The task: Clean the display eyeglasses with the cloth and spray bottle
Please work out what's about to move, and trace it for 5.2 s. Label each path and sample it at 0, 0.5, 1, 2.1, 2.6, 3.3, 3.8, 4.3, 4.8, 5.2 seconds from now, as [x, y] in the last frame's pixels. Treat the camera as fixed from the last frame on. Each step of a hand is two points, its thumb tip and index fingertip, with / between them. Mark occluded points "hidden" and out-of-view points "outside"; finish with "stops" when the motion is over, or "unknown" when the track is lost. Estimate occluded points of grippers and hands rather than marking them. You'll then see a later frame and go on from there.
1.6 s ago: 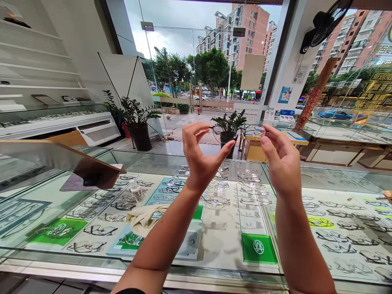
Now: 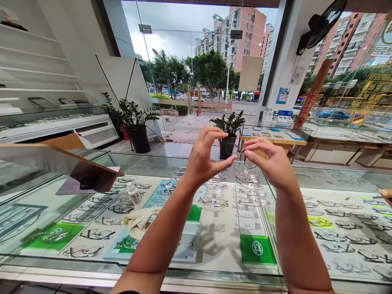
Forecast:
thin dark-rimmed eyeglasses: [239, 149] [236, 153] [236, 144] [220, 187] [221, 189] hidden hidden hidden hidden hidden
clear-framed eyeglasses with white tag: hidden hidden hidden hidden hidden [220, 174] [220, 174] [223, 168] [231, 145] [233, 141]
left hand: [235, 156]/[229, 137] [236, 160]/[232, 137] [240, 149]/[235, 153] [216, 190]/[217, 187] [216, 196]/[218, 192] [213, 186]/[216, 183] [214, 184]/[217, 182] [221, 167]/[221, 168] [227, 145]/[230, 147] [229, 145]/[228, 146]
right hand: [245, 153]/[244, 154] [242, 158]/[242, 159] [240, 148]/[238, 148] [236, 149]/[244, 164] [232, 153]/[244, 168] [237, 148]/[242, 169] [242, 146]/[246, 170] [244, 145]/[248, 167] [233, 152]/[236, 152] [240, 147]/[241, 149]

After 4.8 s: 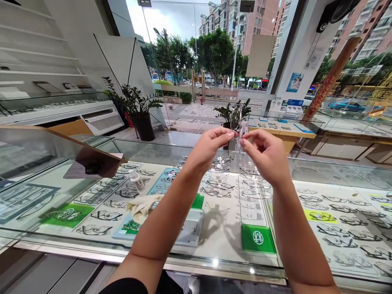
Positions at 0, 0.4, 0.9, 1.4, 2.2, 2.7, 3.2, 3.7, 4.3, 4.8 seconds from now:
clear-framed eyeglasses with white tag: [240, 133] [244, 128] [251, 129] [245, 127] [244, 129] [240, 125] hidden hidden hidden [263, 214]
small white spray bottle: [137, 182] [137, 182] [137, 182] [137, 182] [137, 182] [137, 182] [137, 182] [129, 182] [158, 161] [216, 169]
left hand: [233, 134]/[236, 137] [236, 134]/[234, 136] [229, 137]/[231, 138] [232, 134]/[232, 136] [221, 126]/[221, 128] [231, 134]/[230, 134] [222, 149]/[225, 150] [132, 183]/[120, 175] [159, 163]/[156, 162] [210, 154]/[220, 175]
right hand: [240, 142]/[243, 143] [248, 137]/[249, 140] [276, 129]/[274, 123] [251, 135]/[250, 136] [259, 133]/[259, 141] [236, 144]/[239, 132] [228, 152]/[223, 151] [219, 181]/[217, 178] [246, 174]/[240, 173] [241, 174]/[237, 175]

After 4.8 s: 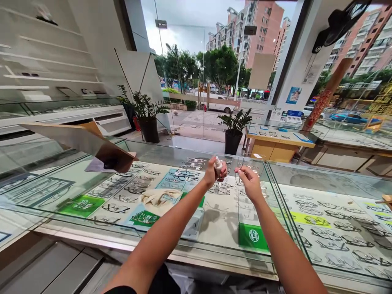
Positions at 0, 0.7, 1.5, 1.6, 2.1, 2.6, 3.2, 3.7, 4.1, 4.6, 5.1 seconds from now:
clear-framed eyeglasses with white tag: [243, 170] [230, 173] [242, 169] [242, 169] [246, 169] [241, 173] [241, 174] [243, 174] [242, 175] [244, 175] [243, 172]
small white spray bottle: [218, 167] [220, 172] [226, 177] [227, 176] [190, 152] [144, 168] [134, 182] [140, 177] stops
beige cleaning cloth: [159, 199] [159, 199] [159, 199] [159, 199] [159, 199] [159, 199] [159, 199] [169, 205] [168, 204] [184, 183] [219, 170]
left hand: [214, 152]/[221, 171] [226, 164]/[222, 177] [236, 174]/[226, 182] [236, 174]/[227, 182] [197, 153]/[194, 156] [150, 171]/[150, 170] [145, 180]/[142, 177] [169, 200]/[174, 192] [168, 193]/[168, 196] [188, 167]/[187, 168] [220, 157]/[219, 157]
right hand: [239, 171]/[236, 172] [230, 176]/[227, 180] [243, 167]/[240, 170] [243, 168]/[240, 170] [244, 168]/[240, 170] [242, 171]/[240, 172] [241, 173]/[239, 174] [241, 172]/[239, 173] [241, 173]/[238, 174] [241, 172]/[238, 174] [244, 169]/[241, 171]

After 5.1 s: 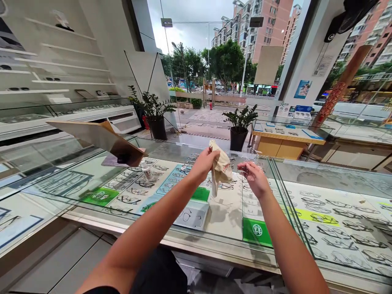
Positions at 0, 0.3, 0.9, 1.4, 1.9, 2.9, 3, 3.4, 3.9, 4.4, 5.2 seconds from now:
clear-framed eyeglasses with white tag: [245, 167] [237, 168] [231, 172] stops
beige cleaning cloth: [220, 163] [225, 162] [225, 169] [223, 173] [225, 175] [225, 176] [225, 176] [229, 171] [229, 170] stops
left hand: [222, 151]/[221, 151] [227, 152]/[225, 152] [226, 157]/[226, 166] [232, 162]/[225, 169] [233, 164]/[231, 175] [232, 165]/[230, 177] [232, 165]/[230, 176] [231, 164]/[230, 169] [232, 162]/[233, 169] [235, 167]/[231, 172] [233, 162]/[232, 168]
right hand: [246, 164]/[242, 166] [241, 165]/[237, 168] [233, 170]/[231, 175] [231, 172]/[230, 178] stops

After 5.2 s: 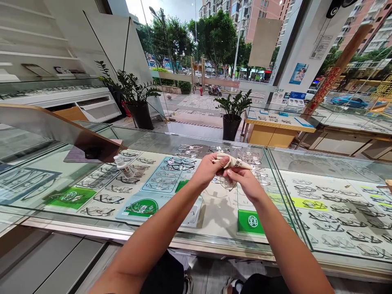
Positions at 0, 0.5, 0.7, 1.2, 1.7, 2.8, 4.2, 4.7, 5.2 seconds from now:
clear-framed eyeglasses with white tag: [229, 171] [230, 174] [230, 174] [230, 174] [230, 174] [236, 166] [242, 165] stops
beige cleaning cloth: [229, 167] [231, 161] [233, 162] [233, 163] [232, 163] [229, 154] [235, 175] stops
left hand: [231, 158]/[229, 164] [234, 167]/[230, 162] [229, 157]/[230, 162] [232, 161]/[230, 163] [231, 161]/[230, 163] [221, 148]/[228, 149] [241, 176]/[241, 172] [236, 165]/[237, 170] [236, 162]/[232, 173]
right hand: [227, 171]/[224, 177] [228, 171]/[227, 172] [227, 172]/[226, 175] [228, 172]/[226, 176] [228, 172]/[227, 172] [239, 164]/[235, 167] [240, 159]/[238, 161] [242, 160]/[243, 162] [239, 162]/[241, 164]

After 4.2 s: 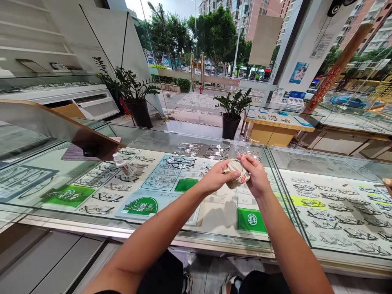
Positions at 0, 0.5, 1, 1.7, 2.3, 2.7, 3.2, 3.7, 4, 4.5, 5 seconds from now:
clear-framed eyeglasses with white tag: [243, 163] [243, 163] [243, 161] [245, 164] [244, 164] [242, 162] [244, 162] [245, 161] [243, 162] [259, 151] [260, 152]
beige cleaning cloth: [236, 173] [235, 173] [234, 173] [236, 174] [235, 174] [235, 175] [237, 176] [239, 174] [234, 175] [230, 166] [160, 167]
left hand: [242, 174]/[241, 170] [236, 163]/[237, 168] [236, 160]/[233, 171] [236, 164]/[236, 170] [236, 162]/[233, 170] [241, 168]/[235, 170] [239, 169]/[236, 170] [242, 172]/[240, 169] [237, 160]/[231, 170] [222, 145]/[223, 152] [150, 136]/[152, 145]
right hand: [241, 157]/[238, 159] [242, 159]/[244, 160] [240, 160]/[242, 162] [243, 159]/[243, 162] [241, 160]/[242, 163] [239, 161]/[239, 164] [241, 160]/[241, 162] [243, 158]/[244, 161] [237, 161]/[239, 164] [263, 151]/[262, 152] [264, 152]/[263, 153]

